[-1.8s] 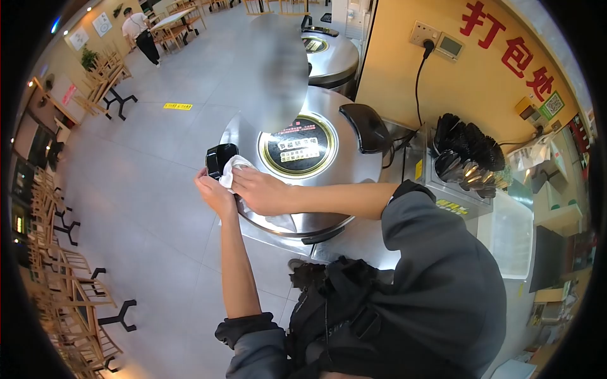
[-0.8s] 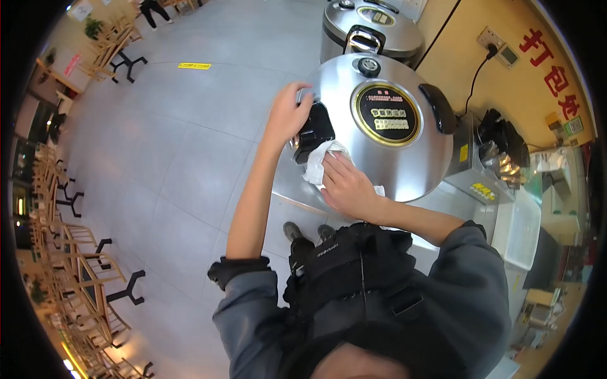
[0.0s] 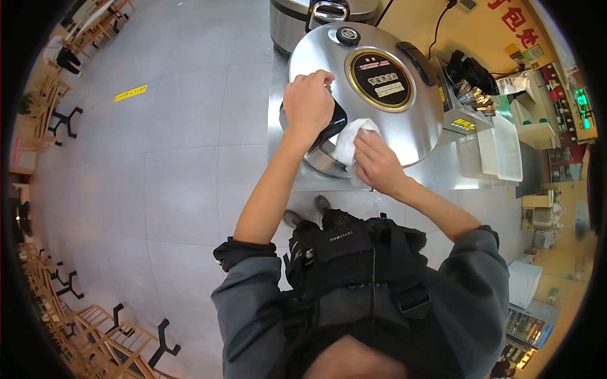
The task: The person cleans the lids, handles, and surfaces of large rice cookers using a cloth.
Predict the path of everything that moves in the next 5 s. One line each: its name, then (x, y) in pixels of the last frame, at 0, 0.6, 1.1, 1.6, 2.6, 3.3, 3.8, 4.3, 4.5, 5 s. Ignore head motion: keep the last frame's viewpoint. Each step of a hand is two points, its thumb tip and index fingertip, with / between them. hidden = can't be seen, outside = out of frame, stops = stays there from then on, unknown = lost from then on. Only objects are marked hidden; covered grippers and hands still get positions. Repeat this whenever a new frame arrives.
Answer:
white cleaning cloth: (352, 141) (329, 153) (396, 138) (396, 143) (350, 87) (381, 88) (396, 146) (388, 146) (387, 151) (212, 125)
left hand: (320, 86)/(330, 80) (322, 89)/(332, 81) (318, 90)/(328, 81) (319, 90)/(331, 79) (319, 90)/(325, 79) (313, 93)/(323, 82) (307, 92)/(317, 81) (319, 93)/(331, 85) (310, 111)/(324, 94) (187, 122)/(203, 111)
right hand: (359, 162)/(354, 147) (343, 170)/(332, 160) (399, 123)/(396, 102) (397, 166)/(399, 150) (350, 104)/(347, 97) (373, 65)/(372, 60) (405, 158)/(406, 143) (390, 150)/(391, 134) (375, 148)/(380, 133) (245, 92)/(213, 87)

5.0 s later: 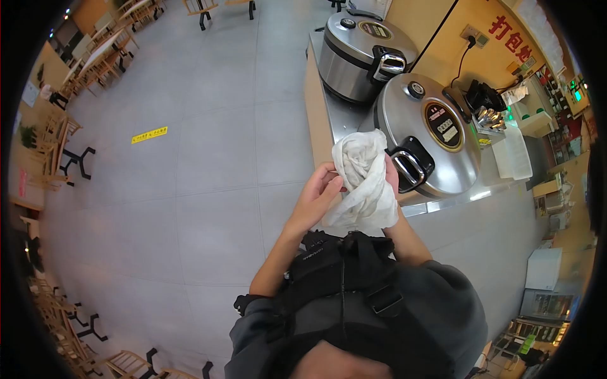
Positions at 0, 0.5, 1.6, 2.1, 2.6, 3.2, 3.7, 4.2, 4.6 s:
white cleaning cloth: (361, 180) (308, 118) (373, 94) (395, 89) (375, 68) (404, 59) (372, 58) (389, 63) (390, 59)
left hand: (340, 178)/(348, 167) (293, 98)/(296, 100) (348, 11)/(353, 10) (353, 17)/(357, 19) stops
right hand: (383, 151)/(357, 145) (321, 113)/(315, 106) (364, 87)/(365, 91) (396, 82)/(399, 91) (365, 65)/(379, 65) (397, 53)/(395, 65) (357, 59)/(369, 55) (398, 52)/(398, 65) (390, 49)/(392, 60)

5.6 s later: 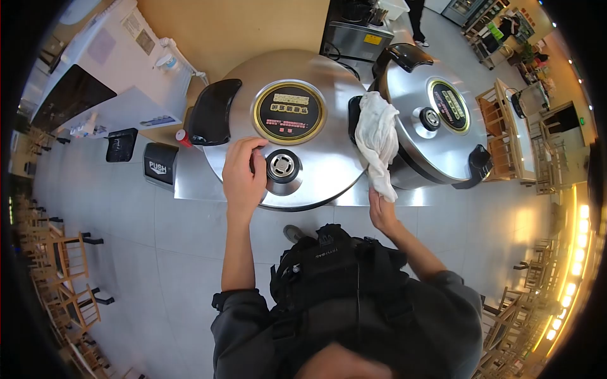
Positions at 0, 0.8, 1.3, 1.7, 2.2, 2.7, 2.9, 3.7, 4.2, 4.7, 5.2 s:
white cleaning cloth: (377, 137) (369, 181) (379, 206) (360, 203) (345, 152) (364, 168) (349, 188) (373, 189) (393, 201) (373, 229) (406, 249)
left hand: (257, 152)/(262, 142) (259, 156)/(269, 145) (257, 154)/(268, 145) (257, 155)/(267, 145) (257, 155)/(267, 146) (257, 155)/(265, 146) (257, 155)/(265, 146) (255, 157)/(264, 146) (256, 155)/(267, 145) (356, 242)/(359, 227) (409, 240)/(410, 235)
right hand: (369, 188)/(368, 169) (354, 195)/(353, 182) (424, 195)/(398, 181) (371, 205)/(373, 183) (332, 171)/(328, 149) (354, 187)/(351, 167) (338, 208)/(336, 193) (392, 189)/(377, 173) (428, 194)/(413, 179) (369, 244)/(363, 234) (409, 264)/(409, 250)

